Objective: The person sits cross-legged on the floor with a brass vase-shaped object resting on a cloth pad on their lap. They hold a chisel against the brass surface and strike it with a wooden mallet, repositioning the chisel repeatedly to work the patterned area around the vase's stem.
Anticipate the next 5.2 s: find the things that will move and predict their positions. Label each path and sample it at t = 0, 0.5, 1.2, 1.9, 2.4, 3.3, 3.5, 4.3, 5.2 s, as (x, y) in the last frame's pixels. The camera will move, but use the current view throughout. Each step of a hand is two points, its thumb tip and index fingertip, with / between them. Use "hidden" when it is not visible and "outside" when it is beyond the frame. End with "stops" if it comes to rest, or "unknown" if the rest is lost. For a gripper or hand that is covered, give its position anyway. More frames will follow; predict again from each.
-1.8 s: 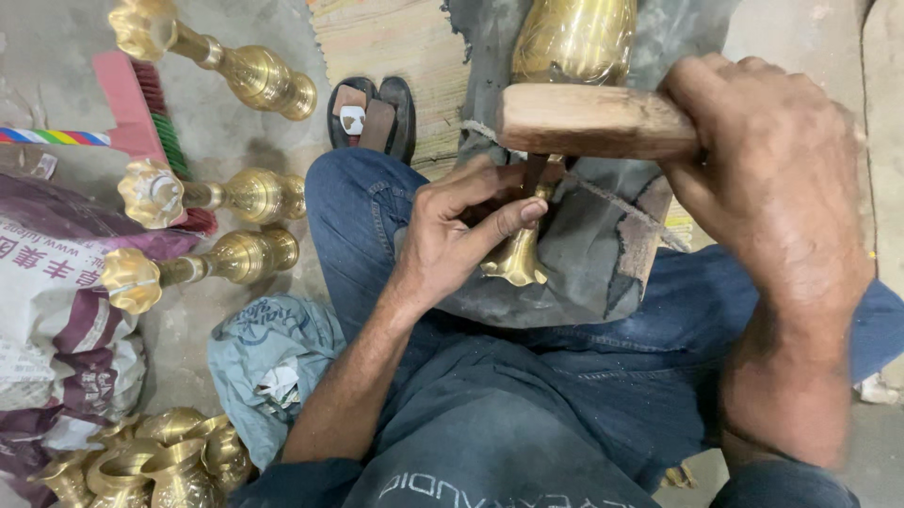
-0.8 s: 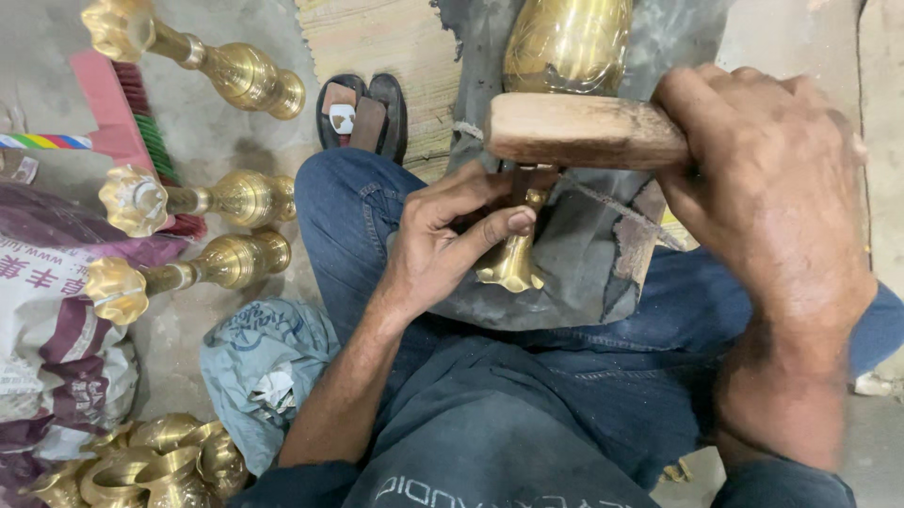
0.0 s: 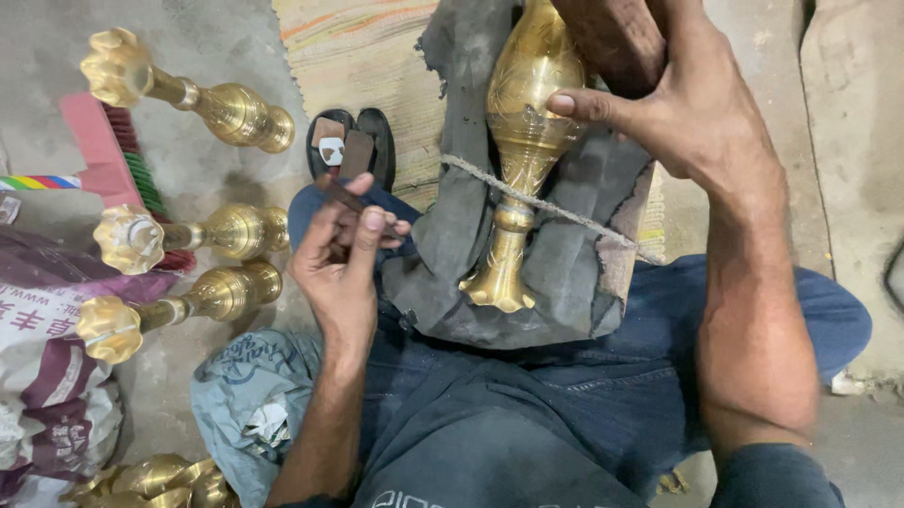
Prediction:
wooden block mallet: (619, 40) (559, 1) (604, 81) (602, 142) (614, 126) (594, 132) (595, 130) (622, 99) (622, 86)
dark metal chisel: (350, 205) (479, 188) (516, 177) (518, 174) (520, 171) (513, 174) stops
left hand: (375, 212)/(365, 180) (496, 223)/(489, 179) (518, 213)/(511, 169) (519, 211)/(516, 178) (519, 211)/(518, 165) (516, 211)/(510, 171) stops
right hand: (567, 114)/outside (505, 43)/outside (608, 148)/(647, 94) (642, 174)/(677, 145) (637, 162)/(686, 137) (645, 162)/(681, 128) (643, 156)/(675, 118) (627, 163)/(660, 121) (639, 154)/(662, 109)

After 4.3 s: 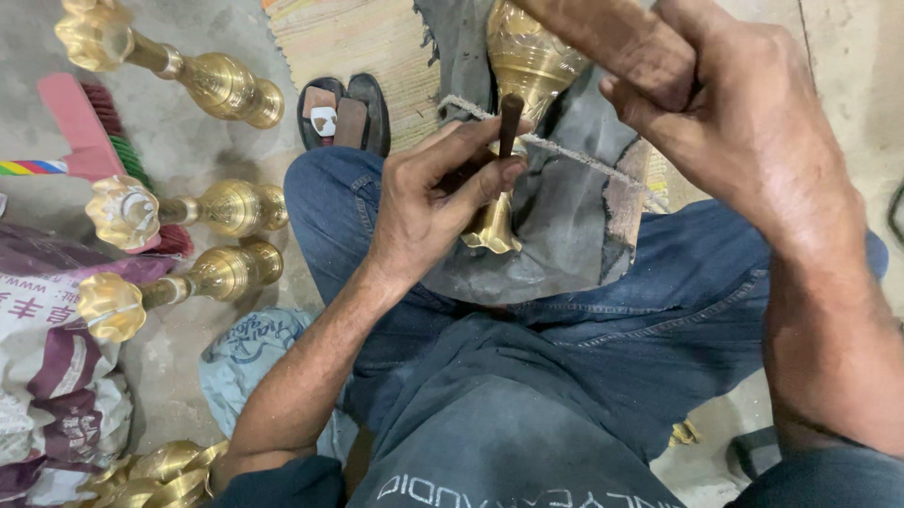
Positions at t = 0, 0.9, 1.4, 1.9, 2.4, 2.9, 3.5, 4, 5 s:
wooden block mallet: (621, 40) (621, 26) (586, 77) (586, 69) (588, 68) (620, 27) (594, 48) (576, 79) (587, 51)
right hand: (628, 108)/(661, 60) (640, 100)/(663, 47) (646, 90)/(672, 45) (656, 89)/(661, 48) (644, 91)/(658, 36) (643, 95)/(665, 46) (633, 101)/(657, 47) (629, 109)/(654, 54) (636, 96)/(658, 49)

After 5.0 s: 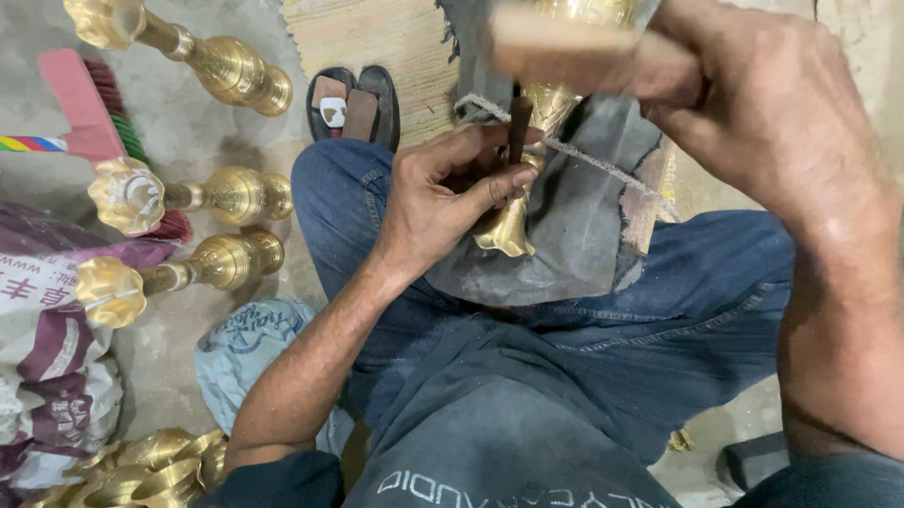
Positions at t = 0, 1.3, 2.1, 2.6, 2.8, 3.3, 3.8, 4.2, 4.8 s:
wooden block mallet: (605, 56) (618, 41) (599, 71) (632, 43) (660, 38) (648, 65) (636, 91) (627, 111) (652, 117)
dark metal chisel: (518, 133) (514, 129) (513, 132) (511, 134) (516, 134) (493, 169) (520, 157) (552, 149) (554, 146)
engraved brass vase: (551, 104) (551, 104) (551, 104) (551, 104) (551, 104) (563, 52) (558, 57) (553, 62) (553, 62)
left hand: (528, 177)/(524, 136) (525, 177)/(523, 139) (522, 178)/(521, 147) (518, 181)/(523, 148) (518, 183)/(517, 148) (519, 196)/(510, 158) (534, 197)/(532, 150) (546, 193)/(546, 155) (548, 190)/(549, 145)
right hand: (651, 105)/(677, 58) (652, 96)/(674, 40) (658, 110)/(675, 59) (651, 113)/(671, 65) (655, 108)/(677, 62) outside unknown

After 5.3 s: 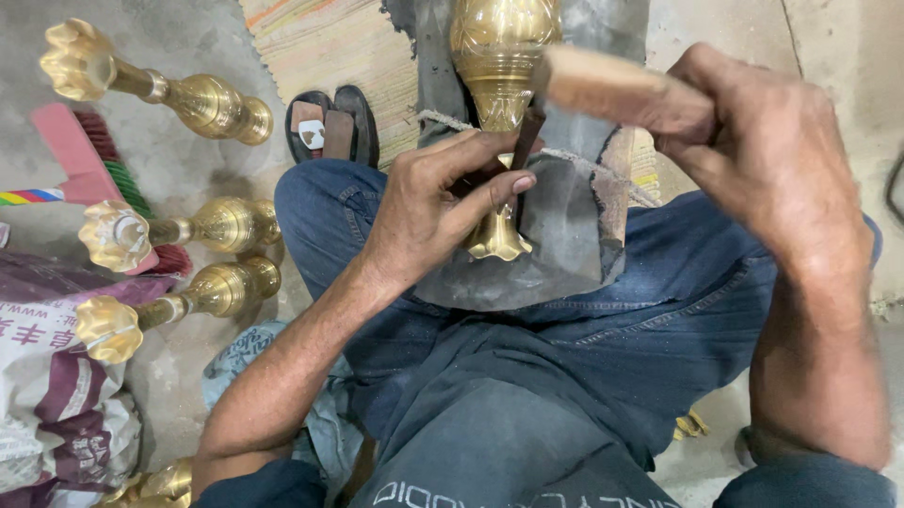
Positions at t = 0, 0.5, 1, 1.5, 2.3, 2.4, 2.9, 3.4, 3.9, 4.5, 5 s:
wooden block mallet: (631, 95) (668, 65) (622, 102) (632, 75) (615, 96) (626, 76) (672, 41) (658, 43) (607, 89) (618, 74) (678, 41)
right hand: (660, 141)/(685, 96) (661, 133)/(706, 96) (657, 133)/(688, 89) (663, 124)/(691, 75) (652, 125)/(686, 82) (660, 117)/(692, 74) (645, 100)/(678, 48) (646, 101)/(674, 58) (665, 116)/(681, 70) (653, 98)/(672, 59) (657, 94)/(683, 55)

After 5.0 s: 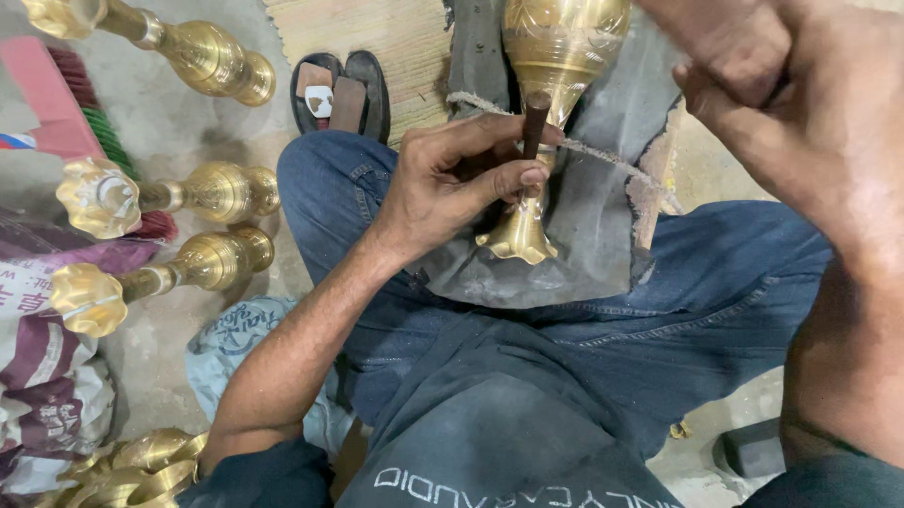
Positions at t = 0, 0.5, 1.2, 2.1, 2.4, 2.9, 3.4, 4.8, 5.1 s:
wooden block mallet: (723, 40) (661, 48) (602, 71) outside (617, 70) (624, 104) (648, 56) outside outside
dark metal chisel: (534, 127) (533, 127) (527, 136) (524, 141) (529, 135) (524, 139) (527, 133) (496, 117) (489, 136)
engraved brass vase: (561, 51) (561, 51) (561, 51) (538, 37) (552, 27) (552, 27) (552, 27) (534, 30) (528, 28)
left hand: (535, 182)/(545, 137) (535, 180)/(546, 138) (527, 177)/(533, 142) (529, 184)/(521, 137) (525, 179)/(516, 136) (525, 182)/(517, 137) (528, 182)/(516, 135) (514, 150)/(501, 113) (516, 162)/(500, 127)
right hand: (691, 94)/(726, 55) (692, 101)/(715, 54) (658, 92)/(697, 45) (580, 68)/outside (658, 107)/(687, 33) (677, 131)/(709, 97) (672, 125)/(705, 88) (572, 37)/outside (556, 43)/outside

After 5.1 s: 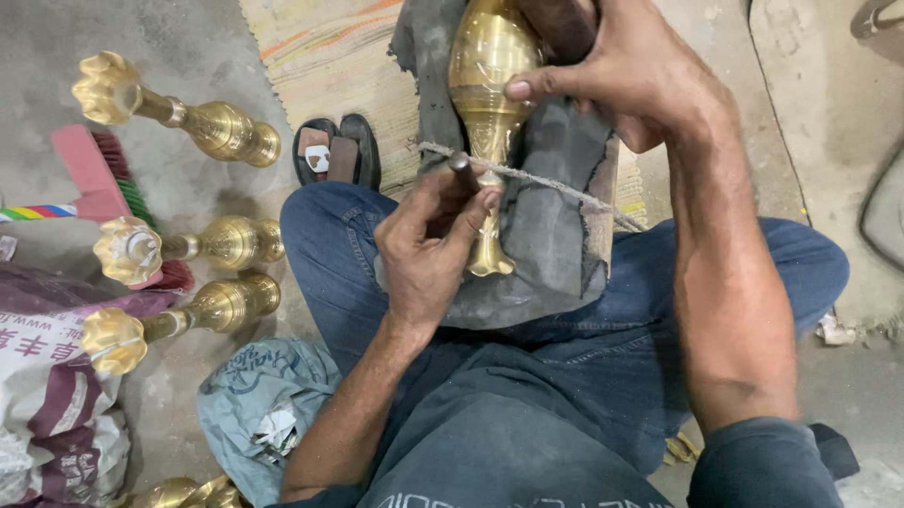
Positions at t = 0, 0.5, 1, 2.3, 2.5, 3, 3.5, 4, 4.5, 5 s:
wooden block mallet: (561, 25) (543, 76) (565, 133) (559, 127) (556, 132) (559, 148) (558, 138) (559, 122) (539, 127) (541, 75)
engraved brass vase: (492, 85) (479, 67) stops
left hand: (492, 197)/(475, 168) (487, 202)/(471, 173) (479, 204)/(461, 177) (481, 206)/(461, 179) (480, 205)/(463, 172) (478, 206)/(462, 172) (479, 202)/(463, 168) (476, 204)/(466, 167) (474, 195)/(456, 165) (472, 197)/(453, 166)
right hand: (520, 95)/(552, 29) (579, 134)/(591, 66) (645, 154)/(657, 121) (643, 158)/(656, 129) (649, 149)/(656, 132) (645, 161)/(659, 140) (637, 153)/(663, 137) (632, 149)/(655, 124) (635, 132)/(638, 101) (619, 128)/(633, 71)

